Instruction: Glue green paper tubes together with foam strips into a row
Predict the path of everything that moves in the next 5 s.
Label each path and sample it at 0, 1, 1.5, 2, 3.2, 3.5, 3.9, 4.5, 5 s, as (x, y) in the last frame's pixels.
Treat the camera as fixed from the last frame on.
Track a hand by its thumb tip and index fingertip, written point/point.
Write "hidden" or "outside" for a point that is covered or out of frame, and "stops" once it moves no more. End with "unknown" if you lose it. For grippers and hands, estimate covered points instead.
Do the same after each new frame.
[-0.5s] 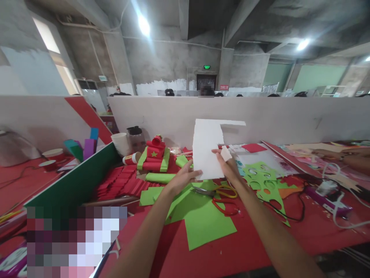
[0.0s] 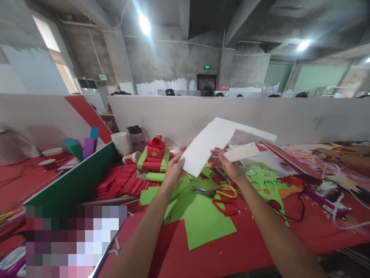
large white foam sheet: (213, 139) (270, 154) (279, 171) stops
white foam strip: (242, 152) (253, 146) (252, 145) (253, 147) (203, 161) (197, 160) (196, 158) (205, 159) (207, 164)
left hand: (186, 159)/(186, 153) (190, 160)/(190, 156) (193, 162)/(192, 160) (194, 163)/(194, 161) (203, 168)/(203, 170) (198, 164)/(198, 164) (198, 164)/(196, 163) (197, 165)/(189, 148) (199, 172)/(198, 160)
right hand: (220, 153)/(212, 151) (237, 150)/(237, 151) (243, 153)/(242, 152) (245, 154)/(246, 152) (198, 181)/(198, 189) (203, 168)/(202, 167) (206, 168)/(201, 158) (214, 168)/(209, 155) (211, 171)/(209, 160)

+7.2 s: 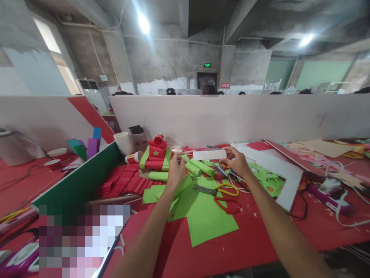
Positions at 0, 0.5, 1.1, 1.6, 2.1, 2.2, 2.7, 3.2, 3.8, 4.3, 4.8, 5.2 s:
white foam strip: (209, 155) (205, 157) (202, 162) (200, 159) (204, 160) (209, 155) (212, 150) (211, 153) (211, 156) (211, 165) (207, 170) (206, 167)
green paper tube: (183, 186) (183, 186) (183, 186) (183, 186) (183, 186) (183, 186) (186, 184) (190, 183) (195, 175) (197, 177) (199, 178) (201, 177)
left hand: (186, 159)/(186, 154) (194, 160)/(192, 156) (191, 159)/(190, 156) (188, 158)/(185, 155) (194, 162)/(193, 161) (197, 169)/(192, 166) (192, 180)/(189, 178) (192, 194)/(191, 181) (196, 180)/(196, 173) (201, 184)/(200, 171) (197, 184)/(200, 173) (201, 184)/(203, 168)
right hand: (220, 159)/(222, 150) (216, 162)/(219, 151) (218, 164)/(219, 164) (218, 161)/(221, 162) (217, 160)/(215, 155) (221, 157)/(219, 151) (225, 152)/(226, 147) (225, 152)/(225, 149) (224, 153)/(224, 150) (221, 158)/(220, 155) (211, 167)/(208, 163) (203, 177)/(198, 166)

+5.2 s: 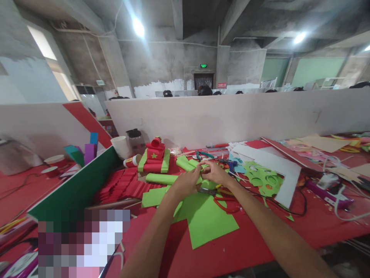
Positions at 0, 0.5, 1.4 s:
white foam strip: (204, 168) (206, 163) (213, 161)
left hand: (200, 185)/(202, 168) (197, 180)/(195, 170) (192, 179)/(192, 170)
right hand: (201, 178)/(197, 167) (208, 170)/(205, 162) (220, 155)/(218, 151)

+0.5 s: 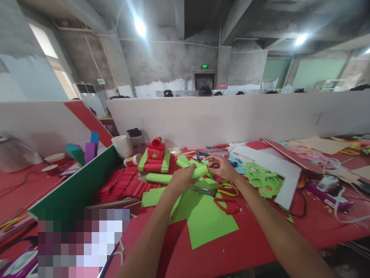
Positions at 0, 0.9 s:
right hand: (208, 171)/(205, 162) (221, 156)/(218, 152)

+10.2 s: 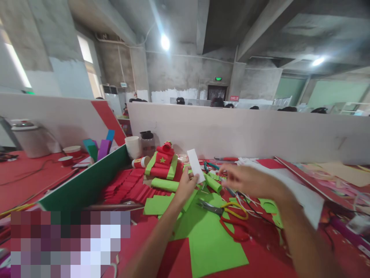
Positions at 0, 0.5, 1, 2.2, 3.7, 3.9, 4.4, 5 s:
white foam strip: (195, 165) (195, 162) (205, 169) (200, 177) (203, 175) (205, 174) (195, 174) (195, 176)
left hand: (200, 174)/(196, 171) (199, 172)/(197, 172) (211, 180)/(208, 177) (199, 169)/(195, 162) (204, 172)/(197, 163) (206, 177)/(201, 169) (196, 170)/(196, 172) (196, 170)/(195, 172)
right hand: (227, 197)/(225, 190) (220, 216)/(217, 206) (211, 185)/(212, 187) (209, 188)/(208, 187) (210, 186)/(209, 184) (210, 185)/(209, 186) (238, 183)/(243, 186) (239, 184)/(242, 183)

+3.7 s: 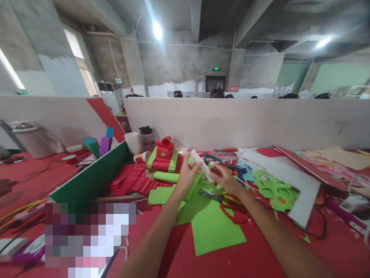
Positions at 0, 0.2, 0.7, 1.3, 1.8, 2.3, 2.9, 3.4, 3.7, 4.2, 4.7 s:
white foam strip: (202, 165) (204, 164) (195, 165) (194, 166) (198, 168) (197, 172) (196, 171) (194, 170) (196, 172) (198, 175) (194, 172)
blue hot glue gun: (240, 171) (240, 171) (239, 168) (237, 168) (238, 158) (240, 150) (245, 144) (232, 149) (239, 152) (232, 159) (227, 167)
left hand: (203, 163)/(196, 154) (205, 166)/(200, 159) (195, 161)/(195, 163) (195, 161)/(195, 163) (197, 165)/(197, 164) (197, 168)/(197, 162) (198, 163)/(197, 162) (197, 162)/(196, 161) (198, 162)/(198, 164) (202, 164)/(201, 166) (195, 163)/(195, 156)
right hand: (209, 175)/(208, 174) (209, 174)/(208, 175) (237, 172)/(242, 175) (238, 173)/(241, 172) (240, 167)/(242, 167) (241, 159)/(245, 162) (244, 154)/(244, 154) (234, 163)/(232, 161) (237, 157)/(233, 161) (227, 161)/(230, 170) (223, 172)/(224, 172)

